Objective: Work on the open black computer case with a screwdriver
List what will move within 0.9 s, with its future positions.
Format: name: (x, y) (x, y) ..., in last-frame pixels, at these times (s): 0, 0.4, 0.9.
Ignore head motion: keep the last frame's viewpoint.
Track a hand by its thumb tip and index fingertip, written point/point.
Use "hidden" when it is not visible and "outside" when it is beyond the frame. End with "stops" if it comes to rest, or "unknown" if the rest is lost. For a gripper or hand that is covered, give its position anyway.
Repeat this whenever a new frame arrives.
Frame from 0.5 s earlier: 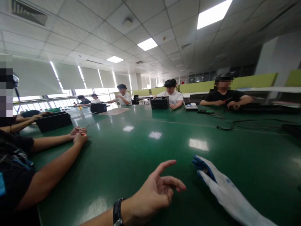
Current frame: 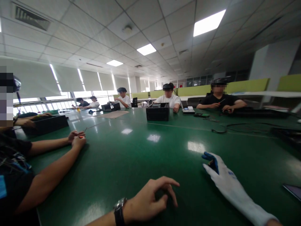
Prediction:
open black computer case: (158, 112) (159, 123) (180, 180)
left hand: (169, 203)/(179, 188) (166, 122)/(164, 118) (164, 157)/(162, 164)
right hand: (207, 163)/(209, 154) (207, 164)/(209, 155) (219, 155)/(220, 153)

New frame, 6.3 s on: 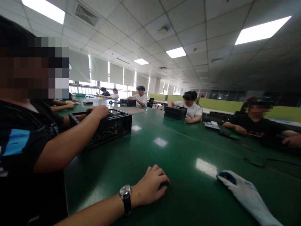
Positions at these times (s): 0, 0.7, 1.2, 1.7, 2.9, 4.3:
open black computer case: (175, 113) (175, 113) (175, 113) (181, 130) outside outside
left hand: (166, 189)/(171, 186) (165, 186)/(171, 189) (167, 189)/(175, 189) (183, 142)/(184, 136) unknown

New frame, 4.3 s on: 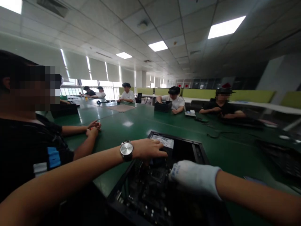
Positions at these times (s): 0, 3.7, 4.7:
open black computer case: (160, 185) (129, 106) (129, 106)
open black computer case with teal fan: (163, 106) (163, 106) (168, 125)
left hand: (150, 161)/(167, 157) (178, 174)/(180, 163) (174, 128)/(170, 125)
right hand: (178, 187)/(173, 186) (174, 165)/(175, 161) (195, 156)/(196, 152)

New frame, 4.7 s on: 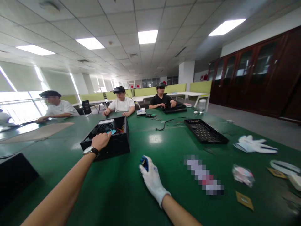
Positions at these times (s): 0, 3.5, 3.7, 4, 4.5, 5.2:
open black computer case with teal fan: (108, 137) outside stops
right hand: (142, 164)/(144, 156) (176, 157)/(177, 154) (173, 156)/(175, 152) (167, 156)/(165, 153) (175, 157)/(172, 153) (126, 184)/(123, 184)

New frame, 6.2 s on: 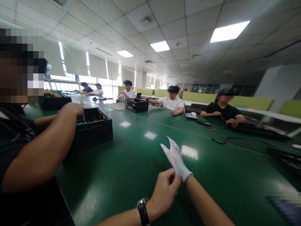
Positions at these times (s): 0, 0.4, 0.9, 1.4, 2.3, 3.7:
left hand: (182, 172)/(179, 182) (179, 177)/(174, 170) (210, 193)/(211, 194) (189, 203)/(192, 204) (173, 170)/(171, 166) (176, 167)/(170, 172)
right hand: (162, 143)/(168, 137) (155, 150)/(159, 141) (166, 148)/(165, 147) (186, 169)/(181, 166) (176, 164)/(171, 164) (177, 170)/(175, 166)

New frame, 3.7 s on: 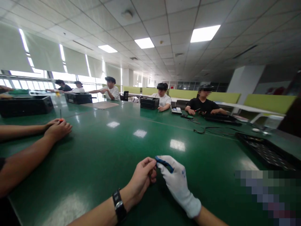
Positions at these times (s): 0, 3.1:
right hand: (159, 163)/(157, 159) (212, 212)/(199, 193)

